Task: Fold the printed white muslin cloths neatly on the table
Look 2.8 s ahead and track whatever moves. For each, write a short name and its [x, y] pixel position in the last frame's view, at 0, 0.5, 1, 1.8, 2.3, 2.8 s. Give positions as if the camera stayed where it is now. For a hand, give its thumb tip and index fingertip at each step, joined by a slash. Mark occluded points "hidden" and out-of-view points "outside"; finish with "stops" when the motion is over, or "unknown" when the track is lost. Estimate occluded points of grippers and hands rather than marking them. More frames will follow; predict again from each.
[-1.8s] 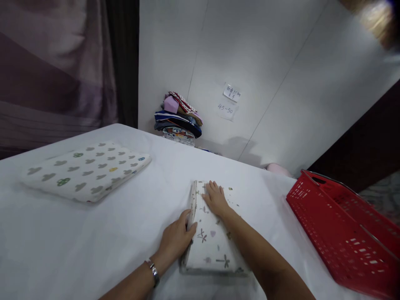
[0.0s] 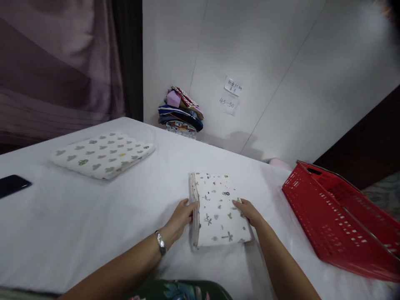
folded white muslin cloth with small tree and animal print: [219, 209] [219, 209] [219, 209] [216, 210] [218, 211] [213, 216]
left hand: [198, 201]/[189, 198] [197, 188]/[200, 198] [205, 192]/[201, 195] [201, 194]/[197, 197] [203, 195]/[202, 197] [208, 194]/[204, 193]
right hand: [232, 201]/[232, 203] [234, 201]/[233, 204] [234, 202]/[234, 201] [232, 199]/[231, 199] [231, 195]/[231, 197] [220, 200]/[217, 192]

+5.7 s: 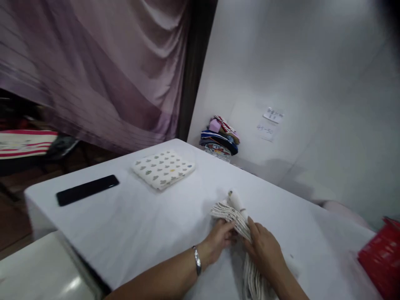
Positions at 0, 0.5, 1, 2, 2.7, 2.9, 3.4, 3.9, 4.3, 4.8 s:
folded white muslin cloth with small tree and animal print: [248, 232] [245, 234] [253, 246] [251, 236] [254, 234] [253, 232] [252, 233] [256, 233] [250, 230] [246, 229]
left hand: [235, 222]/[236, 219] [231, 223]/[230, 219] [228, 225]/[227, 221] [213, 206]/[213, 205] [214, 208]/[214, 210] [214, 208]/[214, 210] [215, 207]/[214, 207] [232, 229]/[235, 223] [229, 230]/[232, 224] [225, 201]/[222, 197]
right hand: [248, 237]/[245, 219] [256, 232]/[257, 219] [269, 226]/[266, 213] [259, 257]/[253, 246] [256, 274]/[250, 260] [255, 276]/[250, 259] [253, 282]/[249, 257] [253, 282]/[248, 256] [253, 281]/[249, 255] [302, 268]/[306, 261]

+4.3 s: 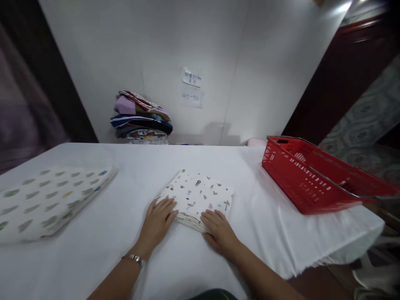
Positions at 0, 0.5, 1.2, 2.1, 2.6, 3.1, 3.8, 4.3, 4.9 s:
folded white muslin cloth with small tree and animal print: [196, 198] [195, 199] [197, 201] [193, 201] [190, 202] [192, 202] [192, 202] [191, 204] [189, 205]
left hand: [177, 213]/[180, 204] [165, 190]/[163, 186] [166, 205]/[162, 199] [163, 207]/[160, 213] [161, 210]/[160, 214] [161, 214]/[156, 219] [157, 222]/[157, 222] [157, 223]/[156, 223] [163, 210]/[158, 222]
right hand: [208, 234]/[199, 219] [237, 197]/[239, 190] [222, 180]/[224, 174] [199, 202]/[196, 199] [159, 228]/[160, 223] [162, 226]/[159, 223] [163, 223]/[159, 226] [157, 232]/[157, 227] [158, 232]/[155, 230]

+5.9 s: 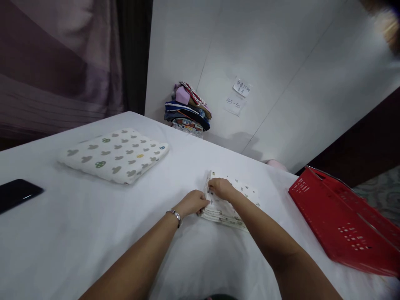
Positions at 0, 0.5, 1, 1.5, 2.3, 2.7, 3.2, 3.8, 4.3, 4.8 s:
folded white muslin cloth with small tree and animal print: [231, 201] [230, 200] [230, 201] [233, 199] [232, 199] [234, 198] [234, 198] [234, 199] [235, 199] [240, 203]
left hand: [208, 203]/[204, 206] [208, 203]/[203, 207] [210, 203]/[203, 208] [208, 204]/[202, 209] [210, 202]/[201, 207] [219, 199]/[214, 200] [218, 205]/[214, 208] [219, 205]/[214, 209] [219, 202]/[212, 207] [230, 216]/[223, 223]
right hand: [212, 188]/[209, 189] [210, 188]/[204, 187] [209, 188]/[206, 189] [205, 190]/[201, 184] [266, 212]/[264, 208] [262, 215]/[263, 224] [268, 217]/[268, 225] [262, 222]/[267, 228] [262, 224]/[266, 230] [271, 225]/[272, 223]

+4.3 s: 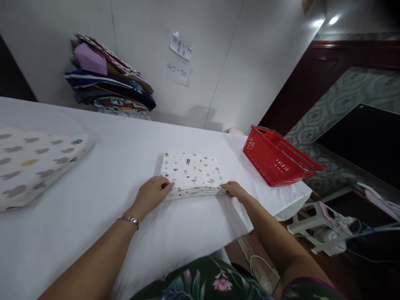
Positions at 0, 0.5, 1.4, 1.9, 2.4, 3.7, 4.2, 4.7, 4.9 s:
folded white muslin cloth with small tree and animal print: [192, 174] [197, 176] [197, 176] [196, 176] [196, 177] [199, 179] [199, 179] [202, 176] [203, 176]
left hand: [172, 183]/[167, 191] [185, 192]/[180, 201] [176, 188]/[176, 194] [177, 195]/[178, 197] [176, 195]/[177, 197] [165, 182]/[167, 185] [171, 180]/[166, 181] [184, 191]/[177, 186] [180, 193]/[178, 192]
right hand: [220, 186]/[224, 189] [228, 184]/[230, 181] [209, 193]/[205, 181] [165, 165]/[162, 157] [158, 165]/[160, 158] [216, 165]/[218, 160] [219, 174]/[222, 169] [224, 169]/[226, 162] [214, 179]/[210, 177]

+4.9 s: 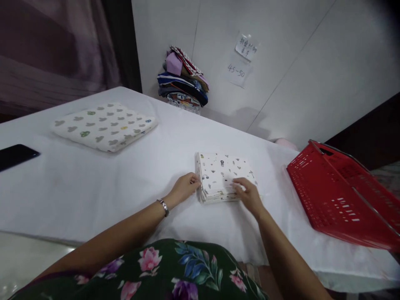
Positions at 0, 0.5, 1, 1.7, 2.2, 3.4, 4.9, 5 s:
left hand: [200, 183]/[199, 182] [201, 199]/[204, 198] [203, 200]/[202, 201] [202, 199]/[202, 204] [202, 201]/[202, 204] [195, 157]/[202, 151] [214, 162]/[212, 152] [216, 161]/[213, 151]
right hand: [235, 184]/[232, 180] [209, 198]/[204, 196] [210, 195]/[204, 194] [208, 199]/[204, 196] [206, 203]/[204, 195] [206, 204]/[202, 196] [204, 198]/[199, 194] [204, 198]/[199, 194]

